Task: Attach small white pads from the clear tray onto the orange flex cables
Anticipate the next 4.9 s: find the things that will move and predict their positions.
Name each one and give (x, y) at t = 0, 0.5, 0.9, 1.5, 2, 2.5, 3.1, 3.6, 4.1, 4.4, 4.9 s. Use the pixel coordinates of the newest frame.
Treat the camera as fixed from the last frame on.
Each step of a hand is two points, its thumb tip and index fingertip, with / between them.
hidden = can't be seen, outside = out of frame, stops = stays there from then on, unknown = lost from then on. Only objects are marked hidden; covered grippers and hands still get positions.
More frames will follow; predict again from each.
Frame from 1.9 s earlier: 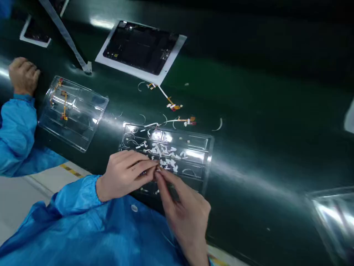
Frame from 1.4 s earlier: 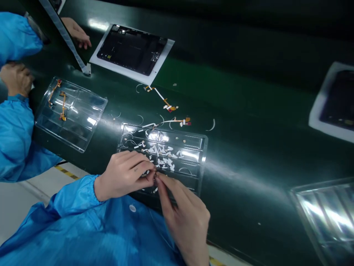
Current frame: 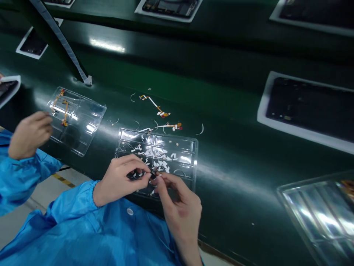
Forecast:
orange flex cable: (154, 174) (153, 176) (154, 186) (159, 185) (165, 182) (158, 183) (153, 198) (158, 187) (154, 191) (155, 199) (181, 192)
left hand: (149, 173)/(151, 172) (149, 172)/(152, 173) (148, 185)/(150, 187) (156, 181)/(158, 181) (161, 185)/(163, 180) (147, 173)/(149, 175) (148, 175)/(147, 168) (146, 184)/(159, 186) (150, 192)/(158, 195) (149, 187)/(151, 188) (173, 190)/(176, 183)
right hand: (158, 177)/(154, 176) (154, 180)/(150, 178) (154, 188)/(152, 194) (159, 187)/(156, 188) (167, 185)/(159, 183) (163, 186)/(157, 188) (165, 215)/(158, 205) (154, 199)/(151, 182) unknown

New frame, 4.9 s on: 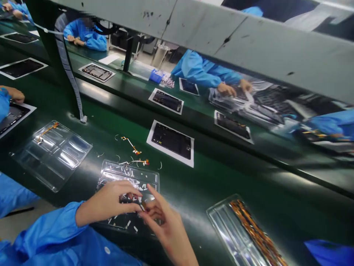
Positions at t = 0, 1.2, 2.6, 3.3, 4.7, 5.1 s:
orange flex cable: (142, 205) (128, 202) (128, 200) (79, 163) (61, 158) (61, 158)
orange flex cable: (138, 162) (138, 162) (138, 162) (138, 162) (131, 191) (133, 193)
left hand: (137, 202)/(139, 198) (124, 204)/(127, 206) (125, 200)/(127, 214) (68, 157)/(71, 159) (122, 191)/(125, 188) (126, 197)/(129, 194)
right hand: (142, 211)/(144, 186) (132, 206)/(131, 206) (131, 203)/(128, 201) (142, 201)/(145, 208) (125, 206)/(123, 205) (127, 207)/(127, 203)

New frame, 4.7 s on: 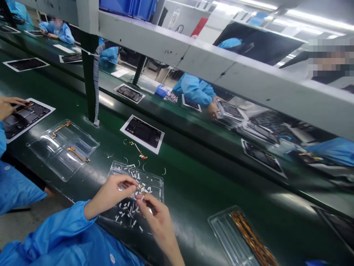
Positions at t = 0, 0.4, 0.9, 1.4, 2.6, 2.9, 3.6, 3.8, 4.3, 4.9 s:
left hand: (136, 187)/(138, 185) (139, 193)/(141, 191) (135, 191)/(137, 189) (134, 190)/(136, 190) (125, 193)/(127, 194) (123, 186)/(129, 186) (133, 192)/(134, 191) (132, 191)/(134, 190) (134, 192)/(136, 189) (131, 190)/(134, 189)
right hand: (139, 199)/(136, 201) (140, 201)/(138, 200) (137, 193)/(135, 191) (138, 192)/(135, 191) (131, 195)/(127, 196) (134, 195)/(133, 197) (136, 192)/(133, 193) (136, 192)/(132, 191) (136, 193)/(133, 190) (134, 194)/(132, 190)

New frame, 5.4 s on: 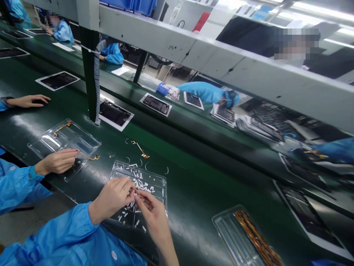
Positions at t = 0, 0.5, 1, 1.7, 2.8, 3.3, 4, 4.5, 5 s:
orange flex cable: (134, 192) (136, 193) (136, 197) (141, 188) (154, 199) (153, 198) (150, 190) (150, 191) (150, 187)
left hand: (130, 188)/(133, 189) (132, 192)/(133, 193) (127, 185)/(129, 187) (133, 173)/(134, 175) (127, 171)/(129, 173) (152, 198)/(153, 195) (146, 192)/(148, 193) (147, 189)/(147, 191) (148, 187)/(149, 188)
right hand: (134, 195)/(132, 192) (136, 198)/(133, 193) (139, 198)/(137, 199) (143, 193)/(140, 194) (162, 197)/(157, 197) (152, 201)/(150, 182) (154, 193)/(152, 195) (154, 194)/(151, 196) (153, 191)/(151, 189)

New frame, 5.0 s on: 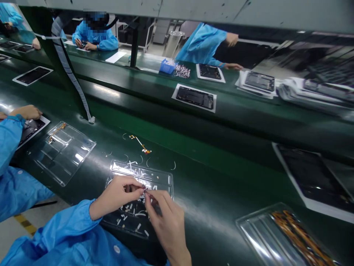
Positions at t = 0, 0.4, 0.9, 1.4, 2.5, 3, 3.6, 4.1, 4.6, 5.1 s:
orange flex cable: (145, 191) (145, 192) (143, 189) (140, 190) (145, 190) (139, 189) (138, 189) (140, 190) (136, 186) (139, 191)
left hand: (142, 191)/(145, 191) (143, 190)/(142, 192) (141, 189)/(142, 189) (137, 193)/(139, 192) (135, 185)/(136, 189) (137, 190)/(141, 194) (137, 189)/(143, 192) (135, 191)/(141, 193) (134, 188)/(139, 191) (134, 191)/(139, 195)
right hand: (148, 196)/(144, 194) (148, 194)/(146, 198) (146, 190)/(143, 195) (143, 191)/(141, 197) (155, 194)/(148, 195) (143, 193)/(141, 188) (143, 191)/(140, 189) (145, 192)/(142, 194) (140, 191)/(137, 189) (149, 194)/(147, 196)

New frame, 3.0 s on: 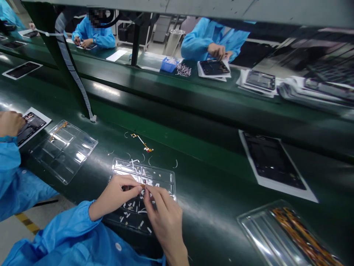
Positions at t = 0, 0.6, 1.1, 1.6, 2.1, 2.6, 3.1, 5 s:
orange flex cable: (144, 187) (143, 187) (144, 188) (141, 185) (144, 189) (129, 187) (66, 163) hidden
orange flex cable: (142, 142) (142, 142) (142, 142) (142, 142) (142, 142) (142, 142) (142, 142) (206, 146)
left hand: (142, 188)/(145, 192) (141, 187)/(147, 190) (139, 189)/(145, 191) (138, 186)/(144, 189) (138, 189)/(143, 192) (125, 188)/(125, 197) (64, 171)/(86, 164) (202, 159)/(213, 152)
right hand: (147, 191)/(145, 186) (147, 189)/(144, 187) (149, 189)/(146, 192) (145, 189)/(141, 187) (154, 191)/(151, 193) (132, 188)/(128, 187) (62, 147)/(65, 149) unknown

